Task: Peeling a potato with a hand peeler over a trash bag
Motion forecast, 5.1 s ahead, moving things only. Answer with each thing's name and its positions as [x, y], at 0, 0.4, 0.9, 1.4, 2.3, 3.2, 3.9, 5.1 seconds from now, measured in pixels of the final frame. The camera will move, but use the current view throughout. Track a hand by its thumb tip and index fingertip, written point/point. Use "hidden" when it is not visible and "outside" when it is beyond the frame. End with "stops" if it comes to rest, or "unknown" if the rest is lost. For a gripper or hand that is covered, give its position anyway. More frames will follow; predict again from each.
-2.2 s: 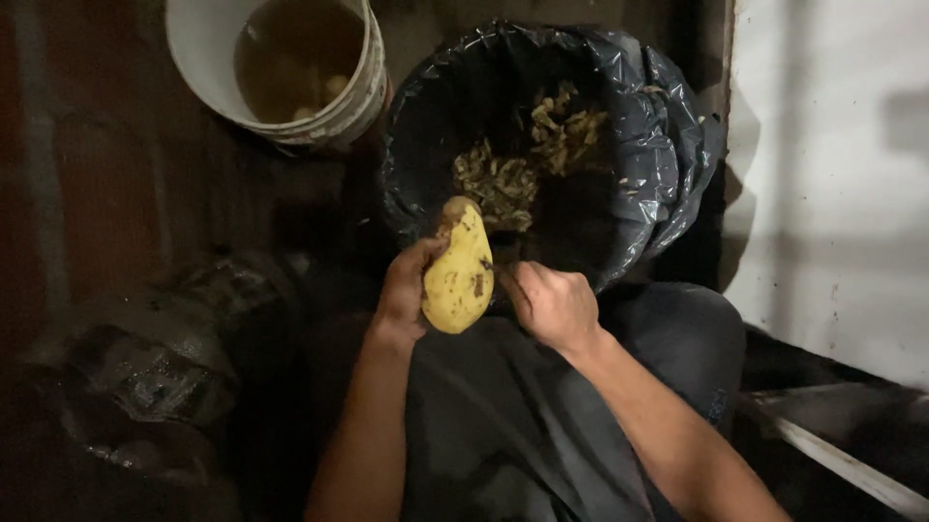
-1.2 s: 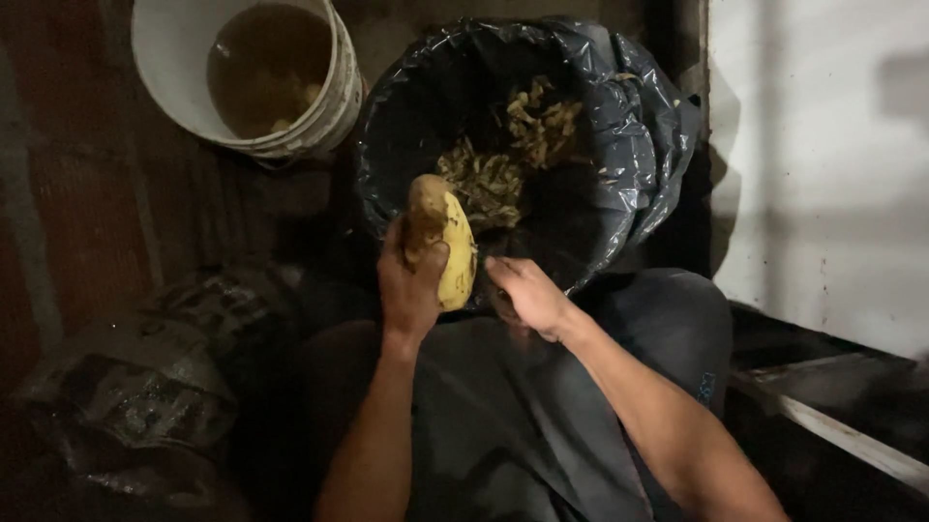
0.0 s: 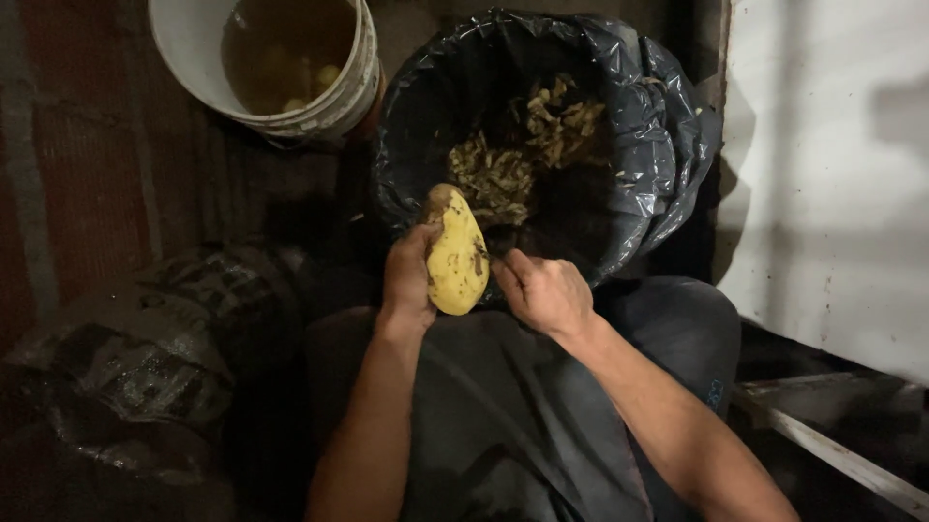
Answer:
large partly peeled potato: [456, 252] [459, 255] [459, 257] [462, 255] [447, 236] [453, 231] [439, 241] [447, 252]
metal hand peeler: [495, 260] [497, 267] [496, 274] [498, 275] [528, 272] [487, 254] [532, 220] [522, 232]
left hand: [439, 225]/[447, 238] [439, 226]/[449, 242] [439, 228]/[450, 244] [453, 230]/[445, 216] [437, 229]/[412, 207] [470, 246]/[429, 204] [401, 226]/[420, 220] [415, 233]/[434, 236]
right hand: [501, 268]/[517, 277] [503, 274]/[518, 283] [499, 283]/[512, 290] [501, 286]/[506, 292] [532, 231]/[525, 277] [490, 260]/[507, 310] [540, 239]/[532, 226] [541, 241]/[533, 228]

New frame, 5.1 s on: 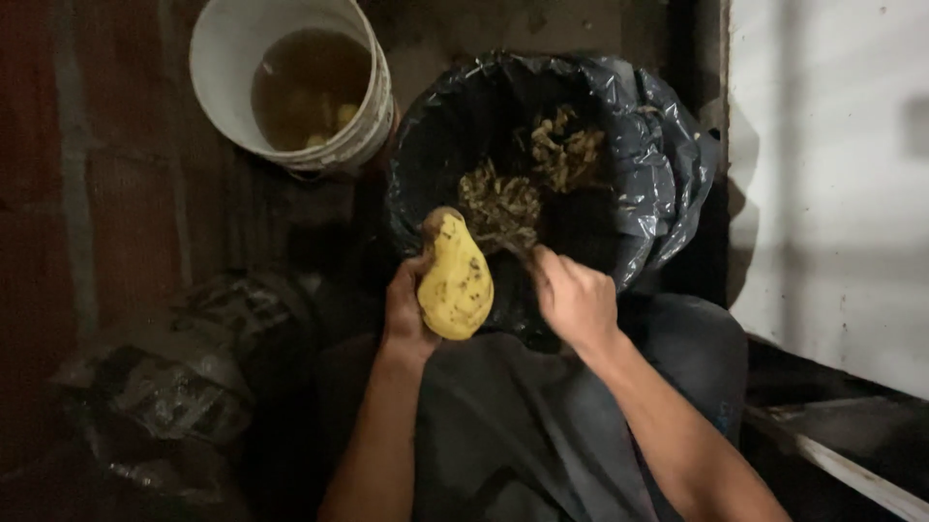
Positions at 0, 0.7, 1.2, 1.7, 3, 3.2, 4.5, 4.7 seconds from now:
large partly peeled potato: [454, 277] [463, 270] [473, 295] [475, 310] [471, 304] [475, 295] [479, 309] [482, 312]
metal hand peeler: [525, 257] [512, 295] [497, 294] [541, 245] [532, 246] [525, 250] [527, 281] [540, 249]
left hand: [423, 259]/[442, 262] [430, 258]/[451, 261] [471, 306]/[476, 285] [465, 314]/[472, 276] [442, 289]/[470, 286] [439, 275]/[475, 277] [489, 331]/[486, 283] [485, 337]/[487, 286]
right hand: [544, 266]/[536, 253] [516, 318]/[522, 297] [502, 302]/[514, 294] [544, 251]/[557, 254] [537, 257]/[539, 251] [524, 263]/[529, 254] [529, 288]/[536, 281] [543, 255]/[558, 253]

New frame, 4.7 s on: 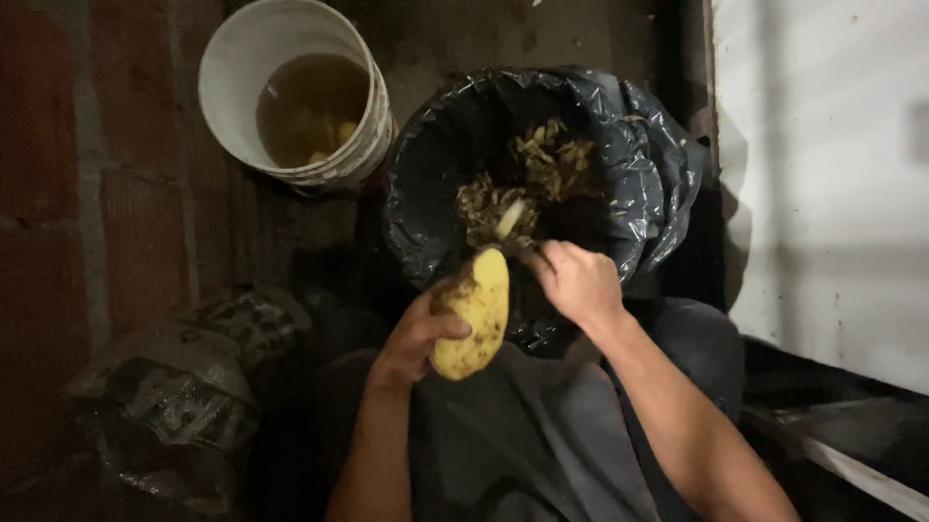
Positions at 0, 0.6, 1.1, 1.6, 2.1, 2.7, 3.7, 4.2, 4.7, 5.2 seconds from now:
large partly peeled potato: [472, 313] [479, 313] [464, 293] [454, 274] [462, 275] [472, 284] [467, 286] [458, 284] [465, 284] [480, 301]
metal hand peeler: [530, 251] [541, 233] [544, 251] [535, 267] [486, 297] [522, 277] [497, 281] [497, 266] [523, 285] [528, 242]
left hand: [474, 337]/[476, 288] [495, 337]/[487, 286] [400, 281]/[456, 265] [423, 262]/[452, 261] [438, 245]/[468, 250] [450, 257]/[480, 265] [436, 262]/[467, 269] [428, 252]/[467, 268] [435, 257]/[464, 259] [467, 264]/[486, 263]
right hand: [533, 257]/[547, 254] [544, 242]/[560, 247] [562, 257]/[550, 275] [547, 272]/[541, 284] [489, 307]/[504, 289] [532, 280]/[534, 284] [508, 289]/[515, 292] [503, 268]/[516, 269] [532, 292]/[535, 285] [537, 248]/[558, 250]

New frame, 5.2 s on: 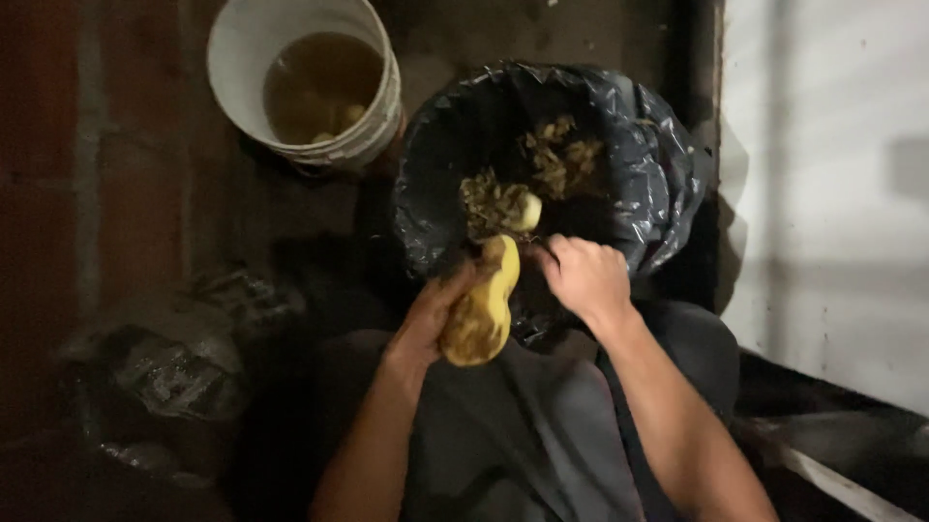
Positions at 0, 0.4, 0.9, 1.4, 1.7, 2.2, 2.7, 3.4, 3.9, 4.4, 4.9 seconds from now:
large partly peeled potato: [480, 303] [476, 290] [473, 301] [469, 297] [476, 281] [455, 265] [458, 285] [480, 279] stops
metal hand peeler: [531, 246] [537, 269] [512, 271] [540, 235] [543, 251] [542, 273] [543, 279] [553, 267] [506, 300] [513, 267] [503, 277]
left hand: [470, 265]/[488, 265] [489, 296]/[461, 248] [492, 301]/[477, 268] [489, 305]/[465, 261] [489, 303]/[470, 250] [418, 275]/[442, 250] [413, 262]/[458, 260] [482, 303]/[488, 266] [510, 321]/[487, 272] [504, 318]/[475, 275] [496, 316]/[466, 256]
right hand: [541, 253]/[560, 256] [545, 274]/[551, 276] [516, 278]/[530, 274] [546, 240]/[561, 258] [560, 260]/[554, 281] [559, 277]/[548, 304] [559, 282]/[549, 314] [573, 274]/[556, 292] [515, 309]/[527, 310] [520, 281]/[535, 279] [508, 294]/[522, 295]

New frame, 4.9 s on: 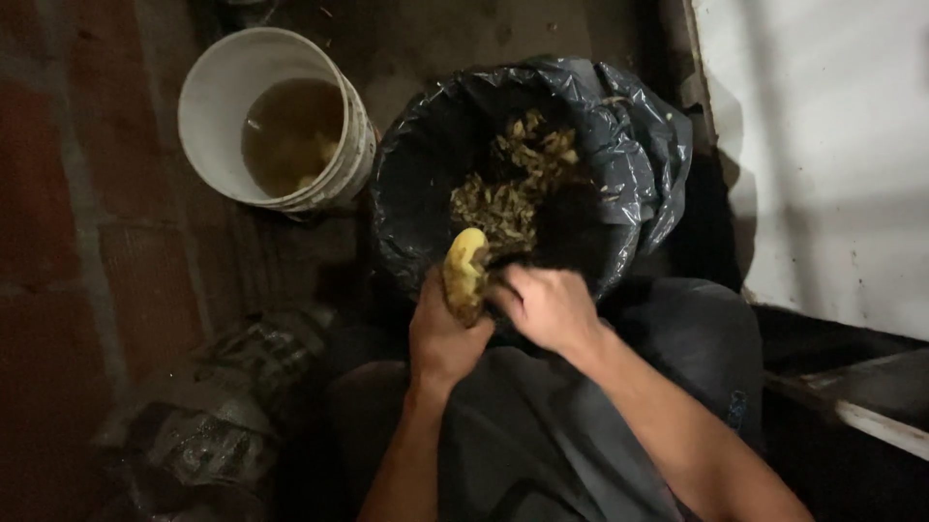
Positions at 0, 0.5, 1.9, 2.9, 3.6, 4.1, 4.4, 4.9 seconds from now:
large partly peeled potato: [466, 276] [460, 276] [460, 302] [466, 310] [459, 303] [463, 300] [466, 290] [467, 282]
metal hand peeler: [492, 276] [492, 278] [491, 272] [531, 235] [482, 280] [488, 266] [488, 261] [491, 255]
left hand: [490, 316]/[452, 261] [487, 314]/[447, 265] [469, 319]/[460, 289] [473, 334]/[456, 299] [489, 316]/[458, 286] [483, 299]/[461, 287] [487, 296]/[458, 278] [493, 296]/[451, 268]
right hand: [499, 291]/[514, 290] [504, 287]/[519, 292] [500, 285]/[521, 277] [538, 239]/[551, 247] [495, 295]/[515, 292] [493, 282]/[517, 279] [496, 277]/[513, 276] [497, 274]/[512, 270]

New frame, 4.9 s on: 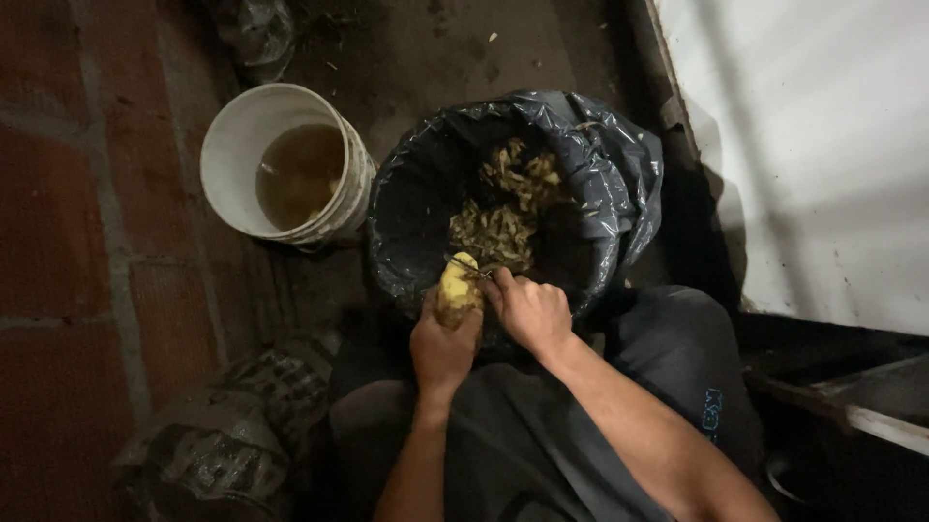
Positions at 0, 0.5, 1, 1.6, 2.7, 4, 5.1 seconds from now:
large partly peeled potato: [459, 297] [447, 310] [447, 316] [439, 314] [456, 329] [426, 315] [445, 330]
metal hand peeler: [482, 271] [501, 273] [511, 253] [494, 285] [502, 268] [492, 297] [474, 286]
left hand: [484, 308]/[444, 285] [464, 314]/[437, 288] [465, 325]/[432, 298] [455, 327]/[423, 295] [463, 330]/[444, 316] [429, 316]/[408, 297] [413, 321]/[438, 321]
right hand: [489, 289]/[504, 284] [508, 271]/[521, 278] [513, 259]/[530, 260] [497, 287]/[502, 289] [509, 270]/[521, 268] [497, 298]/[503, 306] [478, 288]/[495, 274]

